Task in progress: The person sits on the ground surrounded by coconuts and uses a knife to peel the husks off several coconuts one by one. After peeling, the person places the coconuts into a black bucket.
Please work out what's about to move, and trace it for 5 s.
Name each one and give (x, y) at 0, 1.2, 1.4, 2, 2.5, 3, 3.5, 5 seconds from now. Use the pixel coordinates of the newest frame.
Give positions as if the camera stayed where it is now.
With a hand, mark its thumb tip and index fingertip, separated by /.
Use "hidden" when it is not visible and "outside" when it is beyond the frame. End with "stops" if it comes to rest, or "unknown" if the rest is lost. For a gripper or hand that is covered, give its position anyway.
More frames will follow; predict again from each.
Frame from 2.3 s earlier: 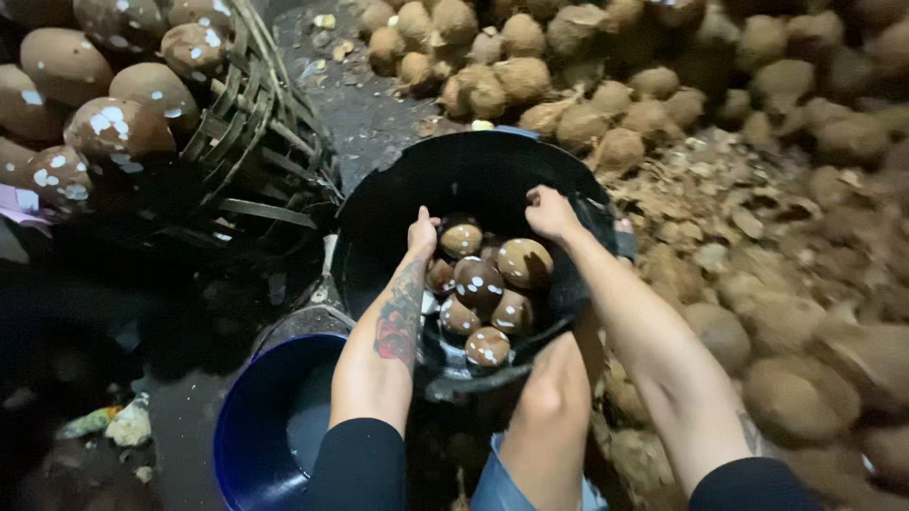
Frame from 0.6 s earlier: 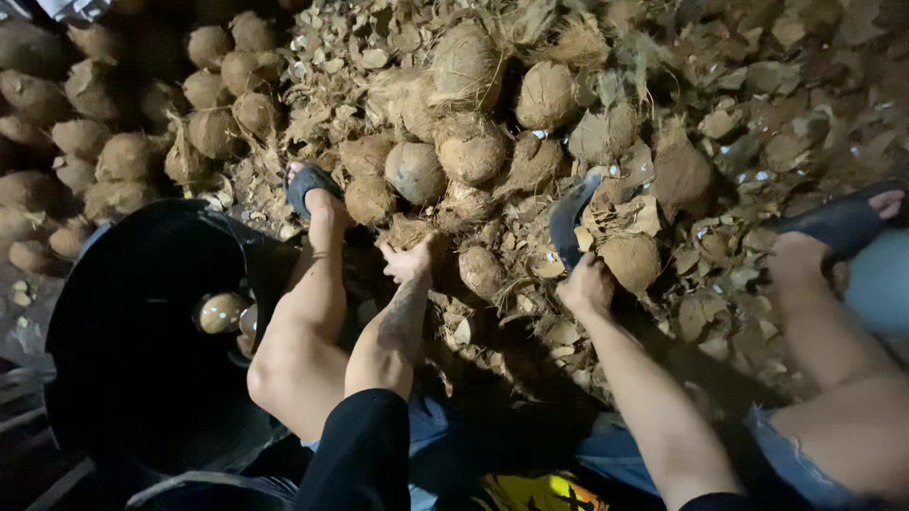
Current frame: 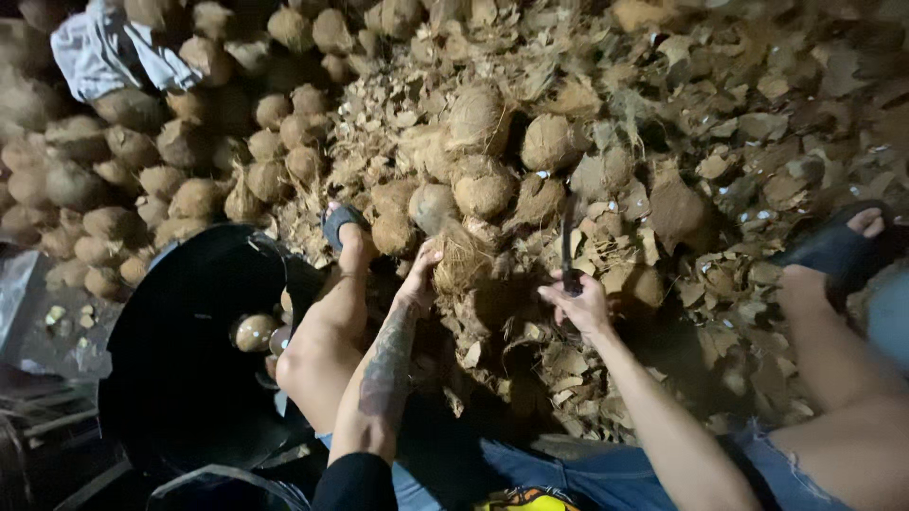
brown hairy coconut: (462, 261) (475, 268) (476, 272) (470, 275) (491, 308) (537, 319) (524, 344) (536, 327)
curved knife with dark handle: (568, 248) (596, 278) (583, 341) (561, 257) (554, 261) stops
left hand: (451, 255)/(450, 246) (440, 262)/(464, 253) (440, 264)/(464, 256) (431, 263)/(459, 252) (454, 262)/(491, 259) (501, 287)/(531, 308) (526, 307)/(547, 309) (541, 362)/(554, 356)
right hand: (540, 295)/(556, 283) (536, 346)/(540, 350) (543, 358)/(550, 371) (574, 313)/(584, 286) (509, 317)/(506, 305) (497, 354)/(511, 348) (589, 277)/(557, 322) (906, 112)/(863, 69)

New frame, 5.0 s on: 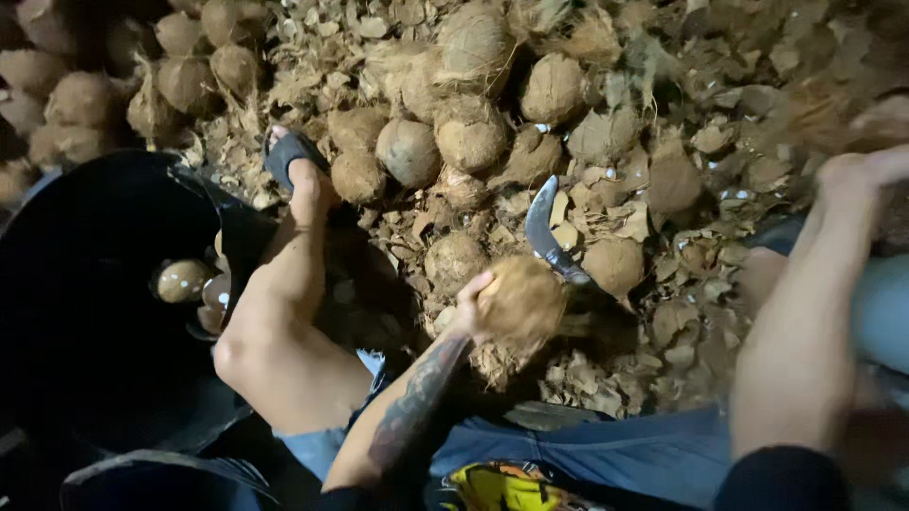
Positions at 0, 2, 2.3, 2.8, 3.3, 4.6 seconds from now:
brown hairy coconut: (520, 301) (546, 281) (533, 294) (531, 331) (551, 307) (534, 311)
tuft of coconut husk fibers: hidden hidden hidden (575, 331) (660, 248) hidden
left hand: (529, 344)/(535, 331) (524, 252)/(552, 262) (525, 245)/(544, 259) (553, 309)/(582, 287) (518, 294)/(556, 258) (532, 300)/(539, 261)
right hand: outside (881, 209)/(847, 212) (504, 290)/(508, 302) (658, 249)/(604, 311) (866, 221)/(820, 218) (539, 269)/(544, 272)

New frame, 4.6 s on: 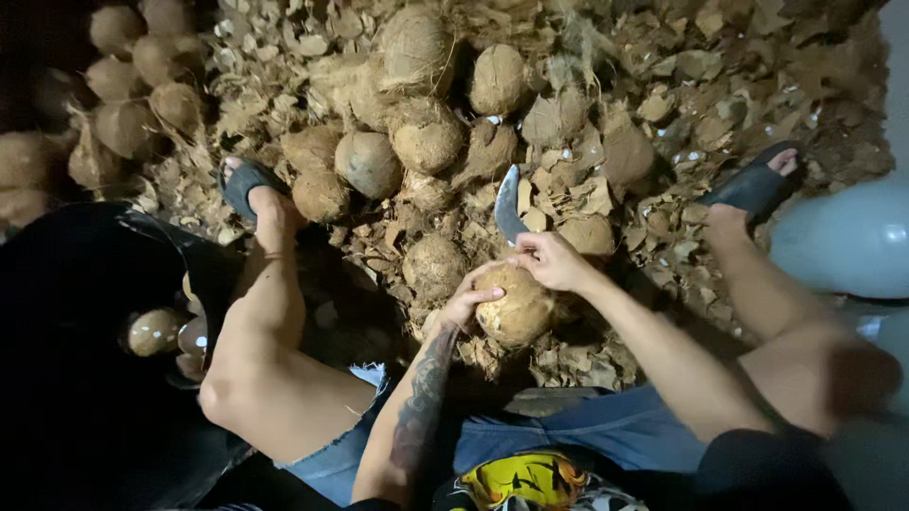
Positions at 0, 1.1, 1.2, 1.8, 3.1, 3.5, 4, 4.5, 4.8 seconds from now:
brown hairy coconut: (513, 304) (493, 291) (493, 289) (487, 293) (443, 276) (447, 285) (449, 284) stops
curved knife with dark handle: (508, 213) (508, 213) (508, 213) (518, 231) (569, 256) (649, 382) (596, 365) (571, 387) (534, 321)
left hand: (509, 293)/(509, 255) (470, 273)/(493, 259) (470, 270)/(493, 259) (461, 267)/(485, 259) (405, 255)/(438, 251) (425, 265)/(447, 260) (424, 260)/(448, 256) (429, 258)/(446, 254) (433, 257)/(447, 252)
right hand: (511, 263)/(516, 265) (549, 65)/(555, 68) (537, 36)/(544, 34) (566, 281)/(555, 255) (529, 323)/(547, 329) (547, 394)/(557, 404) (533, 396)/(539, 397) (533, 390)/(542, 396) (538, 390)/(551, 408)

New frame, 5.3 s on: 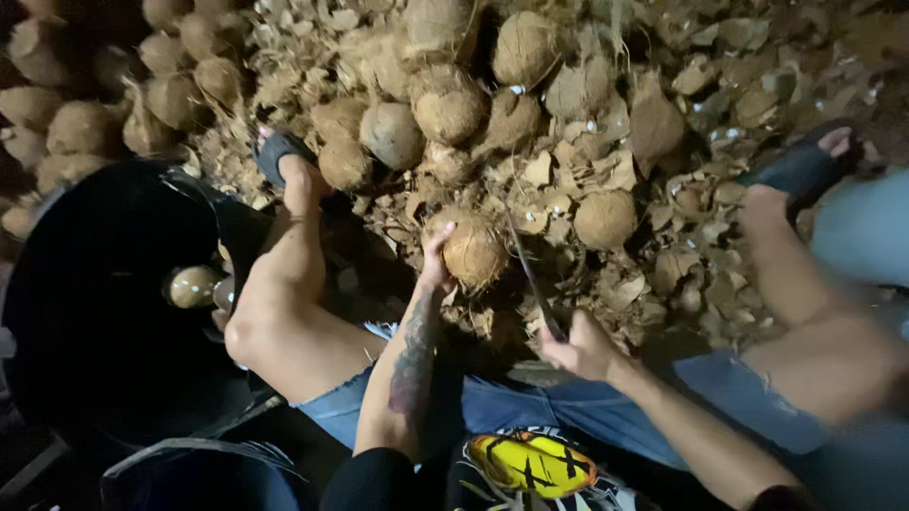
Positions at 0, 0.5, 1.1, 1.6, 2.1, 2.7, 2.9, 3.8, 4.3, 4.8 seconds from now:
brown hairy coconut: (473, 251) (469, 248) (474, 254) (467, 240) (462, 241) (463, 238) (464, 231) (467, 246) stops
curved knife with dark handle: (533, 277) (511, 289) (522, 284) (571, 261) (515, 278) (511, 274) (539, 259) (515, 282) (566, 328) (576, 335)
left hand: (454, 225)/(471, 223) (445, 221)/(466, 217) (455, 225)/(469, 219) (433, 221)/(463, 217) (435, 224)/(459, 222) (426, 220)/(454, 219) (430, 212)/(455, 208) (430, 227)/(457, 219) (435, 227)/(462, 220) (425, 229)/(449, 215)
right hand: (545, 354)/(555, 363) (535, 367)/(545, 378) (545, 352)/(553, 361) (535, 367)/(540, 371) (535, 339)/(554, 354) (516, 336)/(533, 343) (540, 335)/(546, 364) (530, 337)/(535, 330) (543, 323)/(557, 344) (532, 345)/(538, 342)

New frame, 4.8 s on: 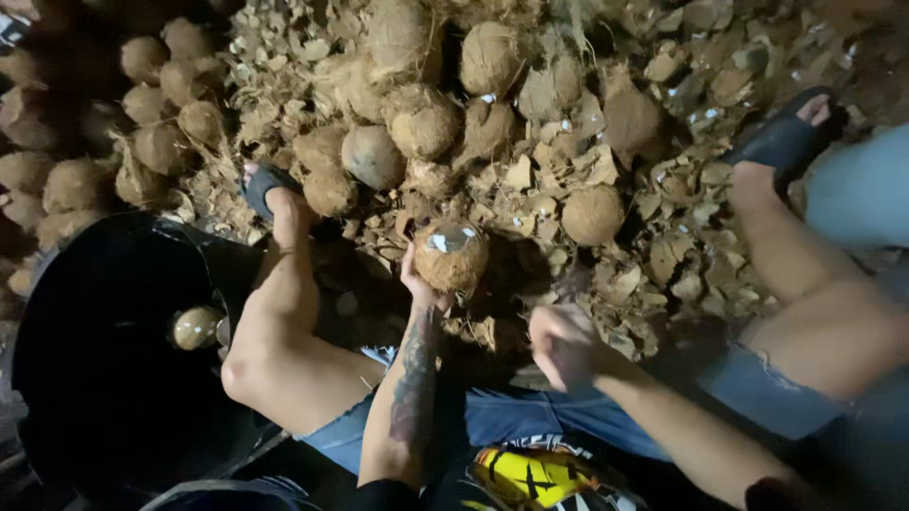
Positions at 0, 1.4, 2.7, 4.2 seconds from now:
curved knife with dark handle: (568, 334) (529, 291) (530, 252) (509, 277)
right hand: (526, 349)/(533, 346) (532, 345)/(530, 333) (545, 319)/(542, 326) (534, 331)/(534, 317)

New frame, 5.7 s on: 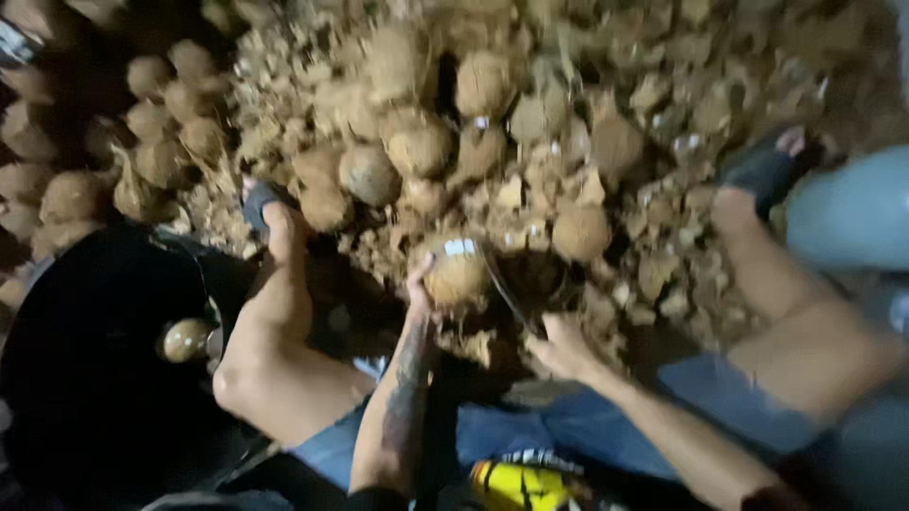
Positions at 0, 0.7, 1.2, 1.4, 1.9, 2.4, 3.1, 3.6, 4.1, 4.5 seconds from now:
curved knife with dark handle: (508, 291) (516, 298) (513, 305) (553, 310) (512, 311) (537, 316) (531, 286) (517, 312) (636, 457) (511, 301)
left hand: (432, 266)/(448, 265) (422, 260)/(445, 251) (445, 265)/(463, 264) (450, 264)/(466, 263) (436, 260)/(451, 255) (423, 260)/(449, 257) (419, 260)/(440, 256) (429, 267)/(451, 263) (430, 272)/(461, 269) (408, 261)/(434, 255)
right hand: (527, 359)/(528, 342) (534, 364)/(551, 381) (529, 369)/(543, 386) (526, 378)/(544, 403) (525, 386)/(532, 410) (531, 358)/(549, 358) (540, 360)/(543, 349) (529, 369)/(544, 394) (557, 412)/(560, 419) (528, 360)/(559, 379)

